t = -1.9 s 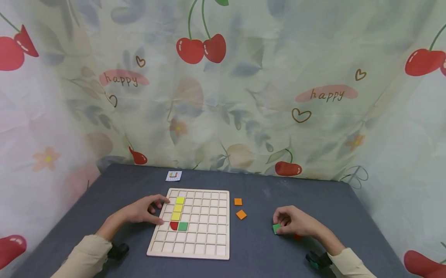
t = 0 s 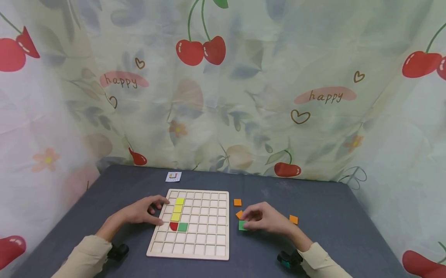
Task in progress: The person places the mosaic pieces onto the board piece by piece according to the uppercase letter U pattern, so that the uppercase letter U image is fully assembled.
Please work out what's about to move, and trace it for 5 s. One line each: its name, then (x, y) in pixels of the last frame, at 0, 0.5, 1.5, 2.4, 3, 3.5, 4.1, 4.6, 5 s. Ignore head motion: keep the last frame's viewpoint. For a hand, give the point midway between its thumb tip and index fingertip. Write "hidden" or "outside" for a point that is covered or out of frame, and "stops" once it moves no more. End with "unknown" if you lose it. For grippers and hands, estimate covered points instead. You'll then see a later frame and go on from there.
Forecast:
green square tile: (242, 225) (224, 225) (200, 226) (192, 227) stops
right hand: (242, 220) (224, 220) (201, 221) (192, 222) (192, 222) (192, 223) (192, 223) (196, 219) (206, 216)

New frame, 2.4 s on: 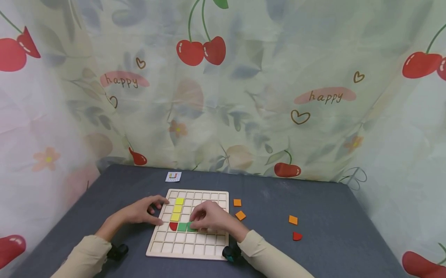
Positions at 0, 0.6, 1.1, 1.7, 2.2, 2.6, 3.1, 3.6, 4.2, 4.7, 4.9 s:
right hand: (192, 222) (191, 222) (191, 223) (191, 223) (195, 219) (206, 216) (223, 213) (245, 215) (267, 218) (280, 221) (285, 221)

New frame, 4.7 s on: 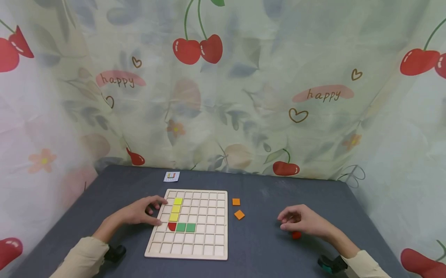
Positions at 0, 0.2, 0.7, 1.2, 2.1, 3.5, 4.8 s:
red quarter-circle tile: (296, 235) (296, 235) (296, 235) (295, 234) (296, 234) (286, 228) (257, 219)
right hand: (278, 220) (283, 220) (294, 222) (292, 227) (290, 230) (283, 224) (254, 214)

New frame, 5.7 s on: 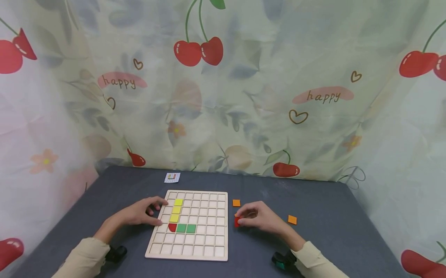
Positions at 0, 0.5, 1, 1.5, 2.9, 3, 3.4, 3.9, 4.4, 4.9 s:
red quarter-circle tile: (238, 222) (224, 224) (209, 226) (204, 228) (200, 228) stops
right hand: (237, 216) (224, 219) (210, 220) (204, 222) (202, 224) stops

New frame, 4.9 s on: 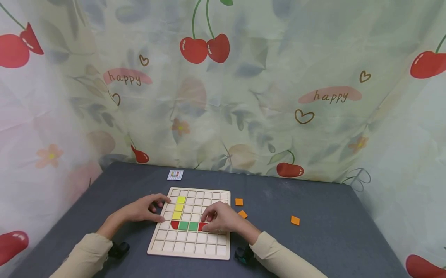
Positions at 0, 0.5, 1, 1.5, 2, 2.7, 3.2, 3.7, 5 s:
orange square tile: (242, 214) (242, 214) (242, 214) (242, 214) (242, 214) (242, 215) (243, 215) (243, 215) (215, 214)
right hand: (203, 223) (204, 221) (219, 211) (237, 208) (240, 210) (240, 212) (242, 212) (241, 210) (215, 209)

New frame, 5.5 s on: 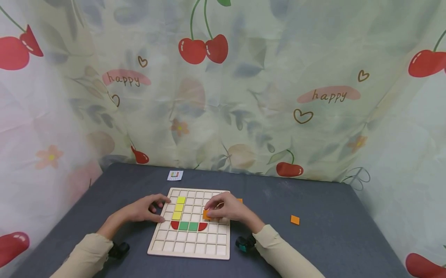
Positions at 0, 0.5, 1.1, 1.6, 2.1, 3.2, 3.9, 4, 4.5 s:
right hand: (207, 210) (204, 210) (204, 213) (204, 213) (205, 213) (230, 208) (250, 205) (250, 203) (242, 198)

